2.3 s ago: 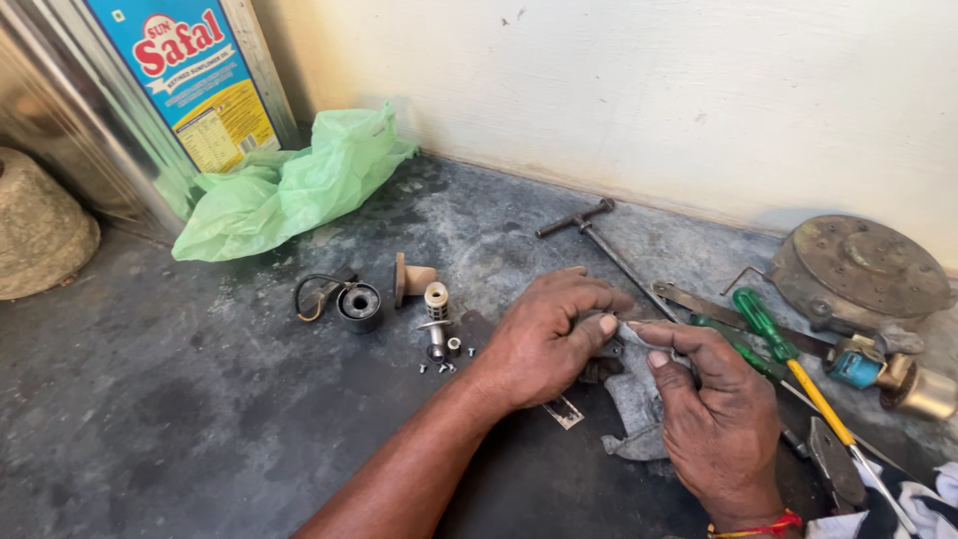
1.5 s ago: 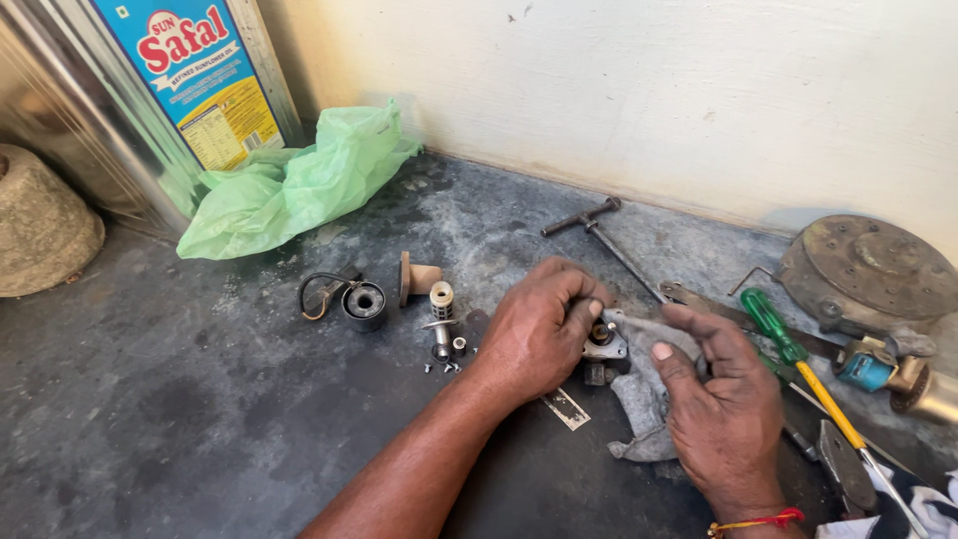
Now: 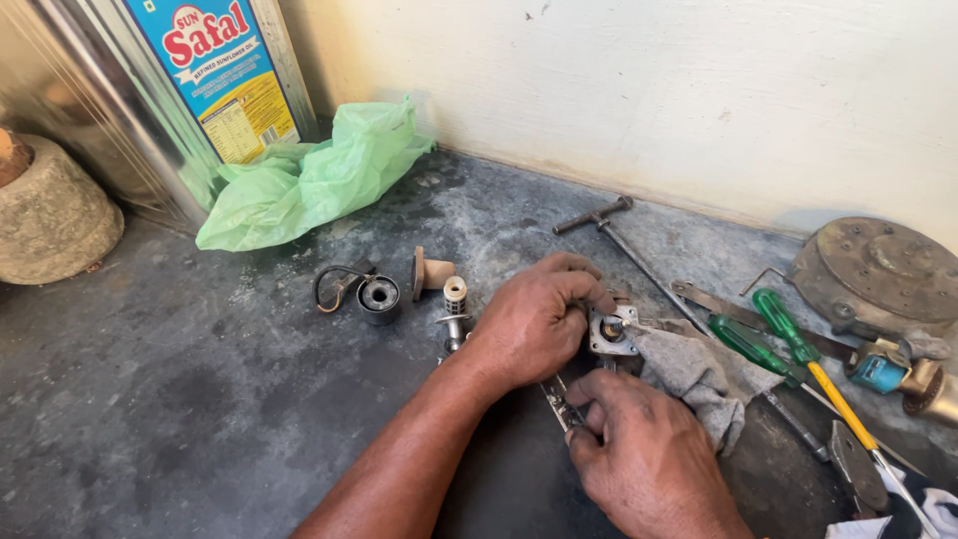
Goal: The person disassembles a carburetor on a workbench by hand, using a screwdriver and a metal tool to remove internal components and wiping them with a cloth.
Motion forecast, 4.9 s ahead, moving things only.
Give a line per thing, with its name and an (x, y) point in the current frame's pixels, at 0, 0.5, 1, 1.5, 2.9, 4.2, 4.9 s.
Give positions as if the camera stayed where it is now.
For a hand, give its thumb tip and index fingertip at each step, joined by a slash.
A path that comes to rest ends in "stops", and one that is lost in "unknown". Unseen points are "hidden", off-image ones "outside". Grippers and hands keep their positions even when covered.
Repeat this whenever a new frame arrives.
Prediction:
dark flat hacksaw blade: (554, 395) (551, 395) (538, 398) (533, 416) (734, 309) (734, 322) (740, 340)
left hand: (568, 313)/(605, 312) (571, 318)/(608, 317) (566, 321)/(604, 318) (568, 322)/(608, 318) (581, 321)/(605, 315) (633, 367)/(615, 274) (629, 383)/(633, 289)
right hand: (580, 440)/(583, 404) (582, 442)/(581, 398) (545, 427)/(575, 401) (569, 446)/(566, 407) (680, 316)/(692, 295) (679, 323)/(692, 315) (682, 329)/(693, 310)

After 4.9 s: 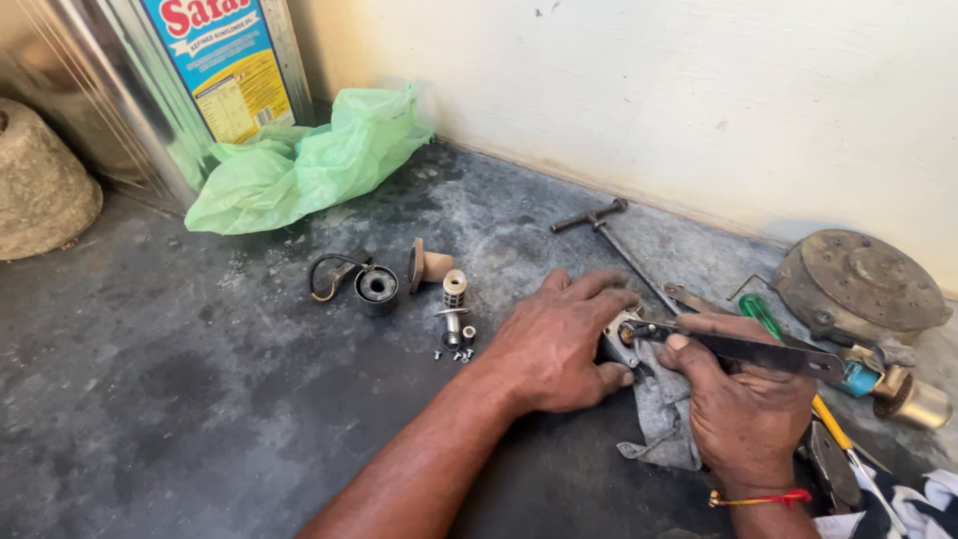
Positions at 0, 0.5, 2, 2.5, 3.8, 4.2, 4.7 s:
square-faced metal carburetor body: (624, 337) (625, 332) (607, 317) (607, 325) (616, 341) (614, 342) (610, 327)
dark flat hacksaw blade: (733, 347) (735, 343) (869, 373) (575, 469) stops
green-handled screwdriver with yellow shaft: (822, 410) (822, 410) (822, 410) (822, 410) (802, 334) (780, 335) (826, 333)
left hand: (623, 385)/(630, 293) (626, 373)/(612, 302) (611, 354)/(604, 293) (601, 367)/(610, 300) (602, 384)/(630, 314) (600, 387)/(630, 315) (611, 372)/(610, 302)
right hand: (676, 335)/(688, 317) (678, 327)/(682, 323) (854, 336)/(832, 347) (599, 396)/(603, 393) (724, 338)/(753, 315) (702, 341)/(729, 318) (750, 336)/(752, 328)

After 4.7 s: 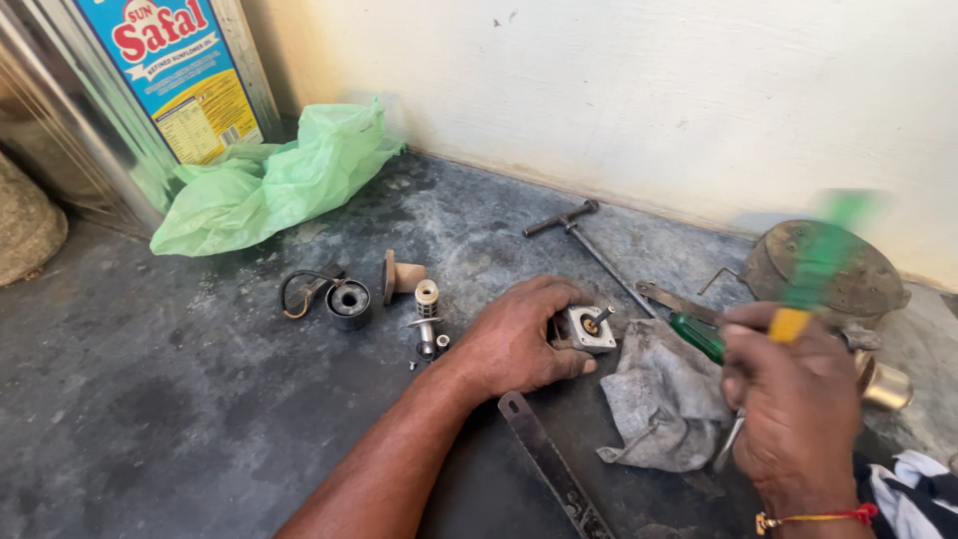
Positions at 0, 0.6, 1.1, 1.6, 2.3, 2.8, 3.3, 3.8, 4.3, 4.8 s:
square-faced metal carburetor body: (587, 328) (588, 326) (599, 343) (603, 348) stops
grey cloth rag: (662, 401) (651, 368) (654, 398) (646, 405) stops
green-handled screwdriver with yellow shaft: (789, 323) (642, 434) (721, 325) (666, 335) (806, 326) (779, 322) (749, 305) (725, 296) (735, 282) (732, 286)
left hand: (589, 372)/(586, 304) (587, 371)/(586, 299) (596, 390)/(608, 316) (597, 393)/(617, 313) (600, 394)/(608, 322) (599, 393)/(605, 323) (600, 394)/(607, 323) (602, 389)/(611, 315) (602, 391)/(608, 324) (601, 392)/(603, 328)
right hand: (721, 330)/(723, 322) (633, 467)/(644, 445) (672, 333)/(673, 327) (645, 354)/(628, 325) (814, 309)/(789, 305) (720, 306)/(736, 308) (687, 301)/(696, 298) (623, 320)/(631, 316) (638, 310)/(643, 309) (659, 308)/(651, 300)

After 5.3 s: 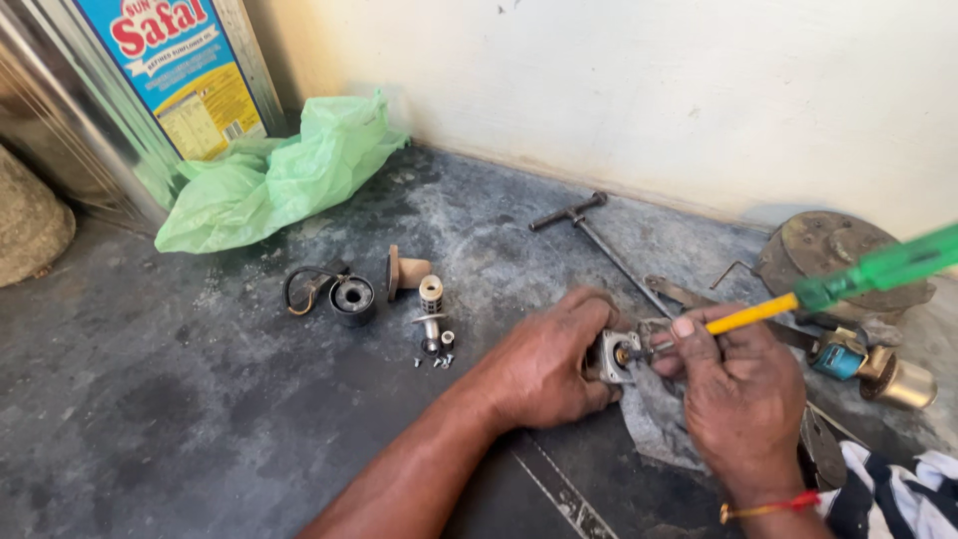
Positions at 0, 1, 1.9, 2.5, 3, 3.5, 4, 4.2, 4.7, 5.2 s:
square-faced metal carburetor body: (618, 356) (598, 301) (591, 292) (574, 280) (589, 287) (608, 300) (587, 319) (583, 317) (592, 304) (617, 297)
grey cloth rag: (659, 415) (647, 384) (626, 381) (615, 366) (614, 371) (615, 376) (599, 379) (596, 382) (602, 379) (622, 389)
green-handled screwdriver with yellow shaft: (771, 308) (772, 365) (759, 377) (783, 389) (759, 392) (778, 376) (737, 394) (725, 396) (756, 370) (775, 368)
left hand: (613, 397)/(620, 327) (611, 327)/(591, 246) (600, 278)/(599, 261) (571, 299)/(575, 259) (584, 309)/(596, 268) (585, 266)/(606, 279) (596, 292)/(586, 304) (598, 280)/(587, 299) (599, 277)/(589, 287) (598, 274)/(614, 270)
right hand: (684, 325)/(678, 331) (672, 328)/(672, 328) (663, 332)/(664, 334) (690, 328)/(685, 332) (665, 328)/(666, 326) (669, 325)/(671, 328) (634, 343)/(634, 330) (630, 337)/(636, 326) (661, 327)/(661, 331) (673, 323)/(676, 324)

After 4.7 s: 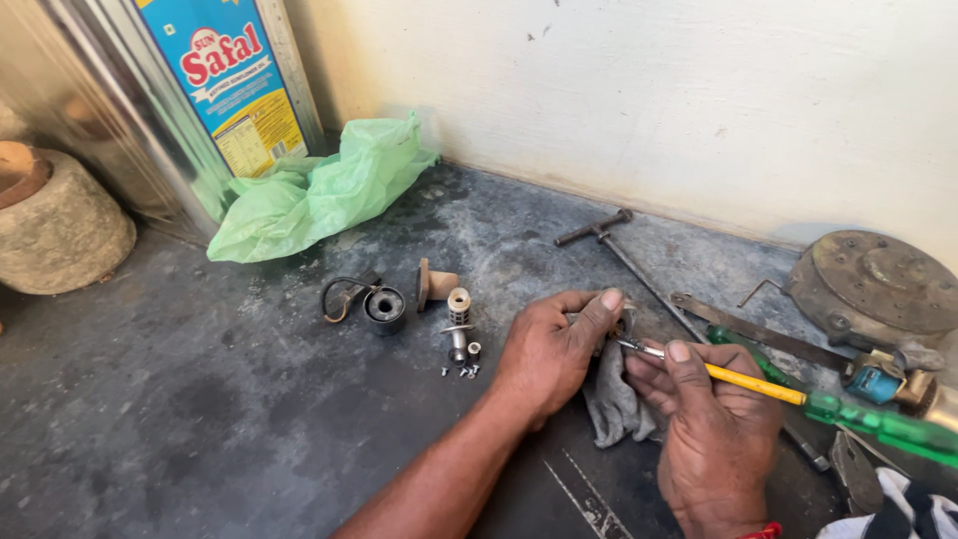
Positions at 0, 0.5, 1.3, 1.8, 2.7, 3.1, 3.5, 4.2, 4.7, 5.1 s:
square-faced metal carburetor body: (611, 323) (636, 316) (613, 320) (615, 322) (626, 298) (611, 300) (601, 293) (566, 286) (568, 292) (572, 300)
grey cloth rag: (617, 397) (642, 407) (634, 413) (623, 415) (629, 408) (616, 415) (613, 416) (607, 414) (570, 409) (587, 415)
green-handled screwdriver with yellow shaft: (778, 392) (798, 391) (780, 427) (743, 427) (784, 400) (773, 401) (762, 407) (772, 375) (623, 365) (666, 365)
left hand: (617, 297)/(608, 306) (615, 294)/(633, 290) (599, 298)/(619, 295) (607, 301)/(625, 304) (630, 310)/(624, 261) (620, 304)/(623, 284) (610, 297)/(616, 276) (514, 251)/(561, 244) (521, 257)/(587, 255) (520, 255)/(595, 264)
right hand: (680, 348)/(680, 351) (692, 343)/(695, 344) (682, 366)/(687, 357) (653, 360)/(659, 346) (704, 355)/(704, 348) (674, 355)/(679, 354) (675, 360)/(675, 357) (709, 366)/(687, 348) (593, 396)/(592, 374) (634, 387)/(637, 378)

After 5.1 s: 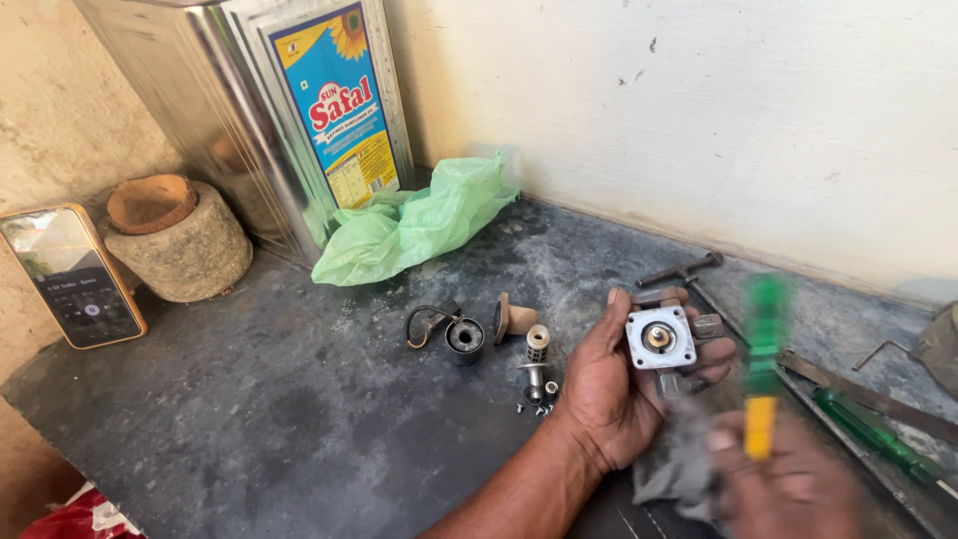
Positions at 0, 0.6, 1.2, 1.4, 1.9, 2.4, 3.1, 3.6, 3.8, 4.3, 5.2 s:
square-faced metal carburetor body: (662, 338) (678, 362) (690, 377) (692, 377) (697, 374) (695, 371) (707, 371) (711, 381) (708, 383) (712, 382) (672, 353)
grey cloth rag: (677, 461) (700, 478) stops
green-handled screwdriver with yellow shaft: (760, 416) (919, 446) (875, 426) (837, 410) (865, 386) (898, 380) (848, 392) hidden hidden hidden (768, 434)
left hand: (608, 288)/(688, 302) (649, 297)/(710, 335) (673, 307)/(726, 359) (677, 308)/(727, 358) (678, 309)/(726, 353) (669, 307)/(722, 352) (676, 316)/(726, 355) (693, 324)/(727, 363) (693, 327)/(726, 367) (695, 325)/(726, 362) (641, 304)/(691, 325)
right hand: (723, 436)/(725, 426) (919, 427)/(877, 430) (780, 373)/(775, 373) (755, 380)/(767, 363) (776, 368)/(791, 359) (814, 350)/(830, 347) (806, 414)/(825, 404) (719, 404)/(736, 363) (706, 388)/(715, 359) (719, 388)/(722, 369) (770, 427)/(787, 424)

